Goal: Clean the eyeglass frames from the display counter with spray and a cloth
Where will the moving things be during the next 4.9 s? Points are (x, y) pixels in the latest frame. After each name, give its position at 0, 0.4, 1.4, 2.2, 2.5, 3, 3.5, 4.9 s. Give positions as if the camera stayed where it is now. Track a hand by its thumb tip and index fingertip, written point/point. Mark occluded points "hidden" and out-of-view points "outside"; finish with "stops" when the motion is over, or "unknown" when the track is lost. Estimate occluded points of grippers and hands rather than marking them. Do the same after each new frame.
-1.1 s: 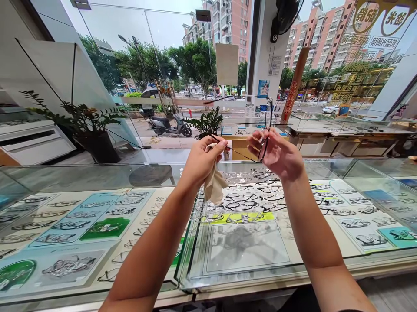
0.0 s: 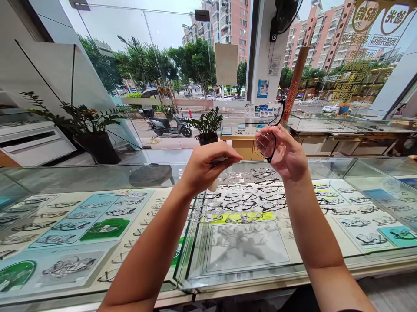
black-framed eyeglasses: (276, 130) (274, 131) (275, 131) (258, 168) (258, 167) (256, 169) (254, 170) (248, 137)
beige cleaning cloth: (214, 180) (216, 204) (195, 205) (170, 198) (175, 199) (181, 197) (183, 206) (209, 185)
small white spray bottle: hidden (182, 178) (182, 178) (182, 178) (181, 179) (177, 179) (181, 179) (216, 152)
left hand: (239, 160)/(241, 162) (239, 197)/(231, 198) (197, 195)/(189, 193) (177, 181)/(175, 176) (188, 182)/(183, 171) (186, 176)/(184, 172) (184, 175)/(189, 173) (222, 148)/(227, 157)
right hand: (274, 129)/(274, 133) (271, 130)/(273, 134) (272, 132)/(274, 137) (256, 167)/(259, 168) (254, 168)/(258, 170) (252, 169)/(256, 171) (250, 171)/(253, 172) (243, 140)/(249, 143)

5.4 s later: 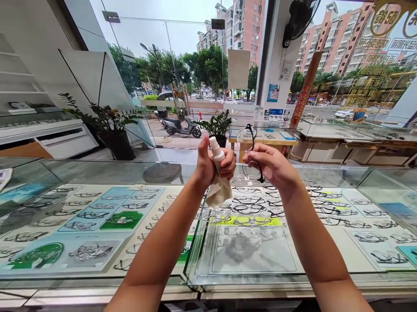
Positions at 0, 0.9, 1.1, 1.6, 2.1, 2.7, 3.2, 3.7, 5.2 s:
black-framed eyeglasses: (253, 153) (254, 150) (254, 149) (259, 146) (258, 147) (258, 147) (259, 147) (260, 146) (255, 145)
beige cleaning cloth: (219, 191) (214, 193) (219, 190) (193, 179) (191, 184) (191, 185) (191, 184) hidden (233, 177)
small white spray bottle: hidden (232, 168) (235, 166) (203, 153) (199, 170) (203, 172) stops
left hand: (207, 132)/(219, 166) (244, 160)/(225, 174) (242, 156)/(227, 174) (198, 151)/(198, 153) (201, 167)/(200, 167) (202, 171)/(199, 168) (203, 172)/(198, 163) unknown
right hand: (249, 153)/(254, 156) (249, 148)/(251, 151) (249, 147)/(252, 151) (255, 144)/(257, 147) (254, 145)/(255, 149) (254, 144)/(256, 148) (255, 144)/(257, 148) (256, 143)/(258, 147) (251, 145)/(255, 148)

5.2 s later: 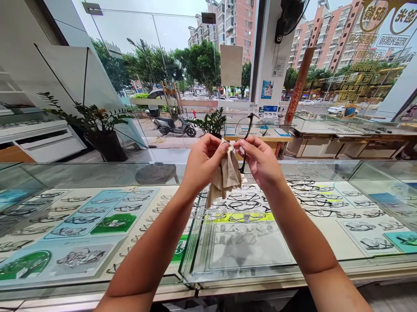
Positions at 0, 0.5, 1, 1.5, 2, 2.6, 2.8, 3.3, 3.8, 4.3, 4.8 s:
black-framed eyeglasses: (245, 141) (248, 139) (247, 138) (244, 136) (239, 135) (239, 131) (241, 133) (240, 132) (240, 136) stops
beige cleaning cloth: (225, 174) (233, 174) (235, 169) (238, 169) (230, 167) (225, 151) (225, 151) (225, 150) (224, 167) (224, 167) (228, 167)
left hand: (231, 144)/(223, 148) (235, 148)/(228, 151) (243, 153)/(232, 148) (247, 157)/(246, 153) (241, 150)/(238, 152) (236, 152)/(227, 156) (235, 153)/(225, 157) (240, 153)/(227, 157) (240, 152)/(234, 155) (237, 147)/(235, 154) (243, 153)/(235, 153)
right hand: (241, 141)/(246, 144) (241, 140)/(245, 142) (242, 139)/(246, 142) (242, 138)/(241, 142) (241, 141)/(241, 142) (237, 154)/(238, 155) (237, 156)/(238, 156) (235, 152)/(239, 155) (253, 134)/(254, 157) (240, 136)/(244, 153) (245, 150)/(247, 150)

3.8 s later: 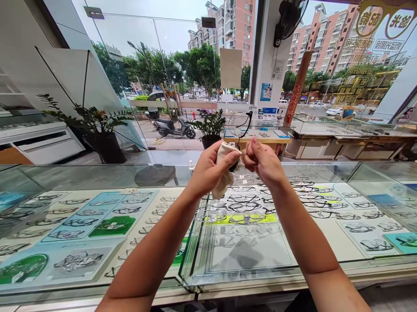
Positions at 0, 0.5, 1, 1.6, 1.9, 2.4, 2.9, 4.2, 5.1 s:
black-framed eyeglasses: (241, 138) (242, 139) (240, 137) (240, 139) (241, 139) (243, 140) (244, 140) (239, 159) (236, 163)
left hand: (241, 154)/(235, 156) (238, 149)/(236, 155) (244, 155)/(236, 155) (239, 148)/(233, 158) (242, 152)/(234, 155) (240, 151)/(238, 157) (242, 151)/(238, 154) (218, 133)/(224, 147) (228, 144)/(224, 155)
right hand: (254, 136)/(255, 158) (241, 138)/(245, 155) (246, 151)/(248, 152) (244, 153)/(247, 154) (247, 155)/(250, 155) (250, 156)/(254, 156) (241, 146)/(240, 147) (233, 158)/(235, 162) (231, 165)/(231, 167)

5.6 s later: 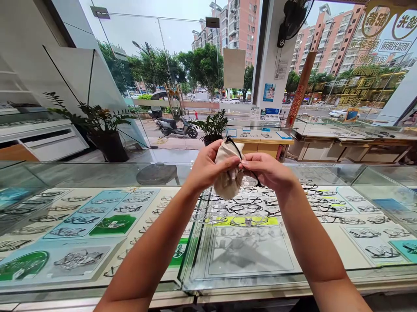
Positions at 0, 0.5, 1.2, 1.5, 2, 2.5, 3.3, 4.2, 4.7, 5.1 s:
black-framed eyeglasses: (243, 161) (247, 163) (252, 160) (253, 158) (254, 154) (258, 149) (258, 155) (238, 128) stops
beige cleaning cloth: (228, 172) (230, 176) (231, 177) (237, 167) (231, 166) (214, 145) (225, 154) (201, 141) stops
left hand: (242, 160)/(234, 154) (238, 158)/(235, 158) (243, 147)/(237, 155) (251, 149)/(239, 154) (229, 134)/(226, 148) (237, 147)/(228, 133) (249, 164)/(241, 132) (232, 139)/(205, 120) stops
right hand: (240, 164)/(240, 168) (243, 167)/(243, 170) (247, 162)/(247, 167) (250, 163)/(248, 167) (251, 155)/(253, 159) (258, 147)/(258, 155) (259, 148)/(263, 154) (282, 137)/(283, 142) stops

